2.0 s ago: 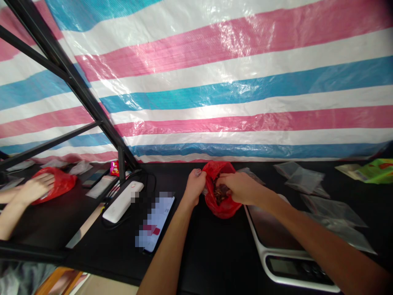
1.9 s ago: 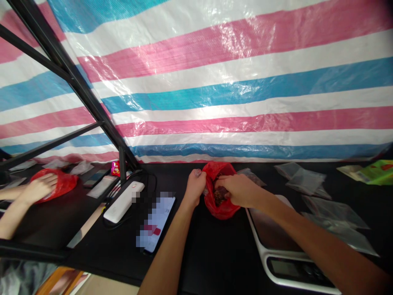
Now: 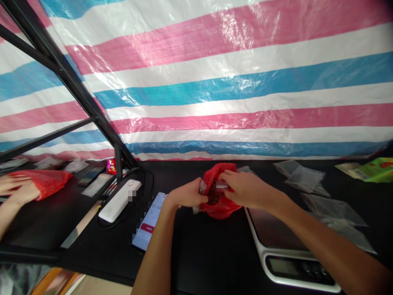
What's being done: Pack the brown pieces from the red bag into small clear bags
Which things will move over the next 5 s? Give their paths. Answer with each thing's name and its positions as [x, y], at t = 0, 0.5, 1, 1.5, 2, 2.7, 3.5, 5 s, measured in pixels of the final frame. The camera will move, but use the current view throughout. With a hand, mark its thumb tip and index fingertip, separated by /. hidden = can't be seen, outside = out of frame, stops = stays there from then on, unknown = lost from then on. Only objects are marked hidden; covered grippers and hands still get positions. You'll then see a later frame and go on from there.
red plastic bag: [220, 195] [223, 187] stops
small clear scoop cup: [221, 186] [232, 187] [222, 186] [218, 180] [216, 171] [223, 159] hidden hidden
small clear zip bag: [200, 193] [200, 181] [203, 180] [196, 169] [211, 174] [204, 167] [212, 170] [282, 223]
left hand: [209, 200]/[209, 192] [207, 179]/[204, 175] [210, 180]/[208, 175] [204, 169]/[201, 168] [217, 175]/[215, 170] [216, 166]/[210, 165] [227, 173]/[217, 163] [228, 198]/[230, 198]
right hand: [226, 188]/[221, 184] [236, 190]/[234, 188] [227, 189]/[220, 185] [221, 184]/[217, 179] [222, 173]/[210, 167] [225, 165]/[217, 155] [221, 171]/[216, 176] [273, 189]/[276, 192]

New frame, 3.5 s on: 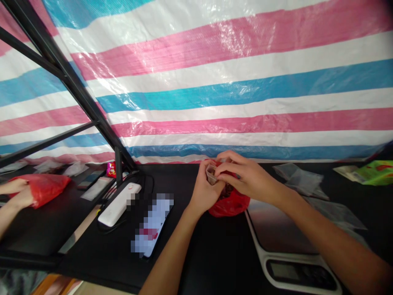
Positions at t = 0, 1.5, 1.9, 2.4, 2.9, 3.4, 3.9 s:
small clear zip bag: [212, 174] [282, 227] [282, 227] [264, 216] [214, 172] [210, 179] [211, 174]
left hand: [227, 177]/[217, 167] [228, 202]/[231, 201] [220, 184]/[226, 187] [233, 180]/[229, 177] [217, 178]/[217, 166] [209, 184]/[211, 177] [213, 178]/[216, 173]
right hand: [221, 174]/[217, 179] [273, 193]/[275, 195] [275, 197]/[280, 202] [260, 196]/[258, 198] [233, 169]/[224, 164] [235, 174]/[228, 175] [237, 175]/[231, 177]

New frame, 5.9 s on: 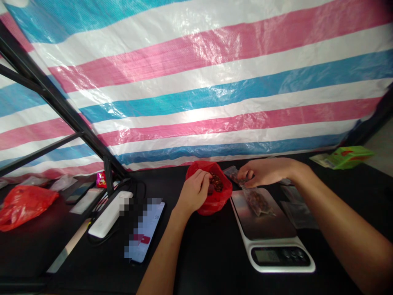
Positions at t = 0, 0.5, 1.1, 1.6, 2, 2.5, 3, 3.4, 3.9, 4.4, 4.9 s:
small clear zip bag: [259, 202] [250, 194] [219, 174] [213, 181] [213, 181] [216, 180] [213, 176] [211, 175] [239, 172] stops
left hand: [208, 175]/[213, 181] [209, 172]/[214, 177] [217, 176]/[216, 174] [210, 170]/[209, 171] [211, 171]/[208, 172] [213, 173]/[212, 175] [208, 170]/[210, 172] [206, 169]/[209, 168] [202, 174]/[208, 172] [205, 176]/[212, 174] [215, 177]/[215, 168]
right hand: [249, 188]/[251, 190] [242, 183]/[244, 184] [222, 163]/[216, 156] [217, 170]/[209, 163] [217, 170]/[208, 161] [215, 170]/[203, 163] [214, 166]/[207, 161] [214, 161]/[208, 163] [233, 162]/[230, 159] [272, 163]/[257, 162] [240, 151]/[237, 150]

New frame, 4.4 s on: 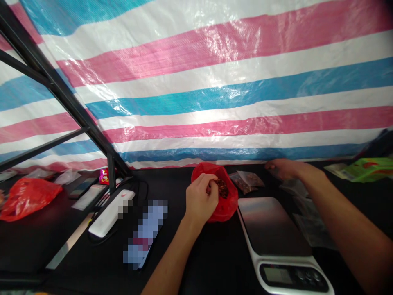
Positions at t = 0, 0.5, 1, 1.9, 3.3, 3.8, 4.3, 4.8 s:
red plastic bag: [219, 193] [219, 193] [219, 193] [219, 193] [218, 202] [217, 203] [218, 209] [218, 209]
small clear scoop cup: hidden hidden hidden [214, 188] [217, 190] [215, 189] [216, 175] [210, 184]
small clear zip bag: hidden [253, 167] [216, 186] [186, 174] [199, 182] [198, 181] [201, 181] [206, 185]
left hand: [211, 182]/[219, 180] [223, 184]/[223, 174] [232, 189]/[221, 170] [192, 167]/[190, 170] [206, 185]/[207, 181] [208, 183]/[205, 178] [204, 179]/[204, 179] [212, 185]/[212, 180]
right hand: [284, 171]/[267, 169] [252, 157]/[248, 156] [219, 177]/[222, 177] [215, 191]/[212, 190] [222, 194]/[214, 191] [217, 195]/[214, 193] [218, 179]/[212, 176] [218, 183]/[201, 181]

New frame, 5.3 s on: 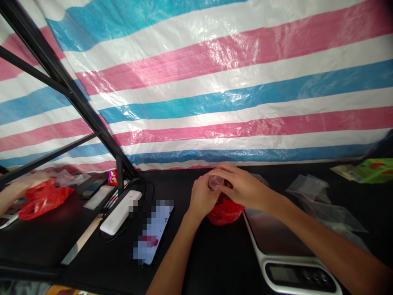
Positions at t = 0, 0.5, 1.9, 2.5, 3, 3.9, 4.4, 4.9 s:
red plastic bag: [225, 207] [225, 207] [220, 192] [224, 194] [225, 194] [227, 203] stops
small clear scoop cup: [216, 182] [224, 192] [222, 193] [222, 193] [222, 191] [216, 184] stops
small clear zip bag: [212, 185] [202, 183] [201, 184] [203, 185] [202, 184] [212, 188] stops
left hand: [220, 185]/[219, 178] [206, 182]/[203, 180] [204, 190]/[207, 178] [209, 190]/[212, 180] [211, 187]/[214, 180] [217, 189]/[216, 169] [223, 189]/[218, 170] [223, 189]/[219, 172]
right hand: [219, 183]/[207, 176] [227, 193]/[224, 192] [228, 197]/[222, 194] [224, 197]/[220, 193] [221, 194]/[221, 191] [220, 189]/[213, 185] [217, 187]/[209, 184] [216, 186]/[209, 180]

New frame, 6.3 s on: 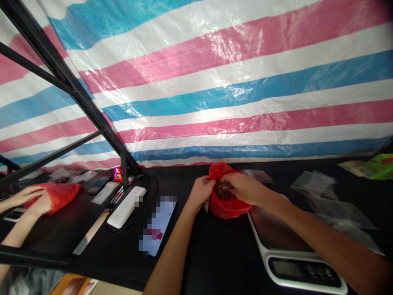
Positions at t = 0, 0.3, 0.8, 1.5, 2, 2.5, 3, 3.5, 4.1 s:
red plastic bag: [228, 193] [228, 194] [229, 194] [231, 198] [231, 198] [231, 198] [231, 198] [226, 181] [221, 179]
small clear scoop cup: [225, 186] [223, 186] [224, 183] [220, 176] [218, 172] hidden hidden hidden hidden
small clear zip bag: [206, 201] [206, 199] [206, 197] [214, 180] [213, 179] [207, 175] [226, 179] [276, 219] [275, 216]
left hand: [216, 180]/[219, 181] [216, 177]/[215, 179] [219, 175]/[218, 177] [228, 182]/[217, 160] [227, 178]/[216, 160] [214, 176]/[207, 156] [238, 187]/[224, 161] [236, 207]/[244, 194] [230, 197]/[237, 192]
right hand: [231, 189]/[222, 186] [229, 190]/[219, 184] [225, 189]/[220, 180] [227, 179]/[216, 177] [226, 174]/[216, 169] unknown

